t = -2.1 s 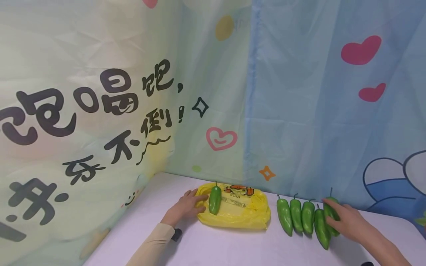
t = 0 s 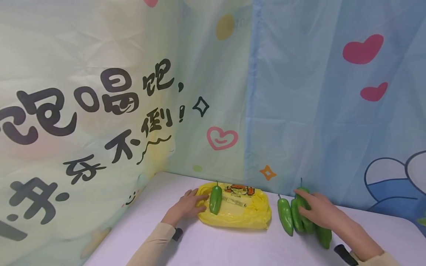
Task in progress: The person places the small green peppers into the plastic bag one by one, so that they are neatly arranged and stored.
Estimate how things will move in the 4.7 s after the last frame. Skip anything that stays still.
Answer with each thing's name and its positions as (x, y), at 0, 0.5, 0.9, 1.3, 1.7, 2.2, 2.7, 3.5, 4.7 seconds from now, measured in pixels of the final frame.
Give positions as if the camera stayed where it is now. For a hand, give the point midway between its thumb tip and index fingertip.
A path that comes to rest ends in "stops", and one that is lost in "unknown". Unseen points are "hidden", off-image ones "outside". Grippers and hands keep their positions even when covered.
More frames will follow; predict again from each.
small green pepper: (304, 206) (296, 204) (290, 204) (284, 204) (278, 204) (272, 204) (266, 203) (254, 202) (236, 201)
right hand: (300, 197) (292, 197) (286, 196) (280, 196) (274, 198) (268, 198) (263, 197) (251, 194) (235, 194)

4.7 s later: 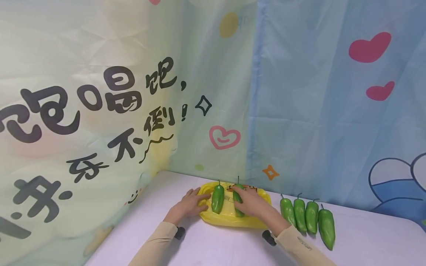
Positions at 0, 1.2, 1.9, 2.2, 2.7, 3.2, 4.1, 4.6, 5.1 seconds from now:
small green pepper: (239, 200) (230, 201) stops
right hand: (238, 193) (230, 193) (228, 193) (228, 192) (226, 191) (228, 192) (242, 195) (248, 195) (258, 199)

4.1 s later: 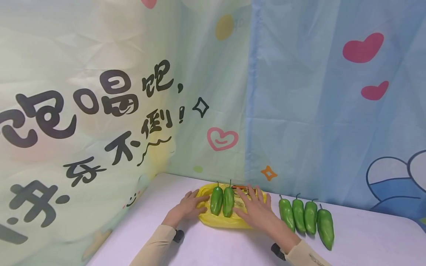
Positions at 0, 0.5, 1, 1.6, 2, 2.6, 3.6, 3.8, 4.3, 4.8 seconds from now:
right hand: (241, 197) (246, 196) (257, 200) (269, 204) (275, 204) (288, 207) (311, 215) (314, 216) (317, 221) (319, 226)

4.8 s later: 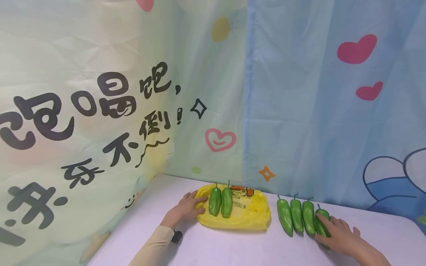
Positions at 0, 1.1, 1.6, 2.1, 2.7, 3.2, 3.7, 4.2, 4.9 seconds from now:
small green pepper: (323, 227) (324, 227) (323, 224) (320, 221) (316, 217) (311, 215) (304, 213) (296, 210) (285, 207)
right hand: (317, 226) (320, 221) (319, 216) (316, 212) (311, 208) (308, 205) (300, 203) (291, 201) (281, 199)

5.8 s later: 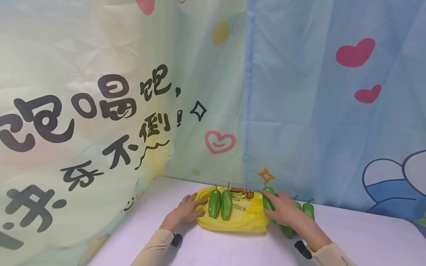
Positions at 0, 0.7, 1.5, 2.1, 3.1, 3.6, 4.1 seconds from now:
small green pepper: (270, 205) (257, 203) (241, 204) (238, 206) stops
right hand: (266, 199) (254, 197) (240, 198) (238, 200) (236, 200) (237, 197) (237, 196)

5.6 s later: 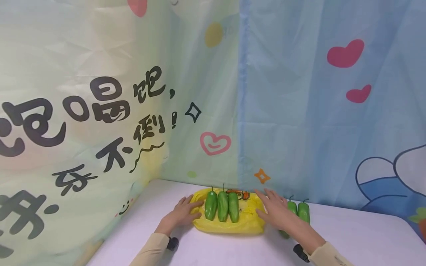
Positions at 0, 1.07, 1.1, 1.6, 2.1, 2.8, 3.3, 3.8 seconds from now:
right hand: (259, 199) (286, 207) (286, 207) (296, 209) (300, 212) (301, 215) stops

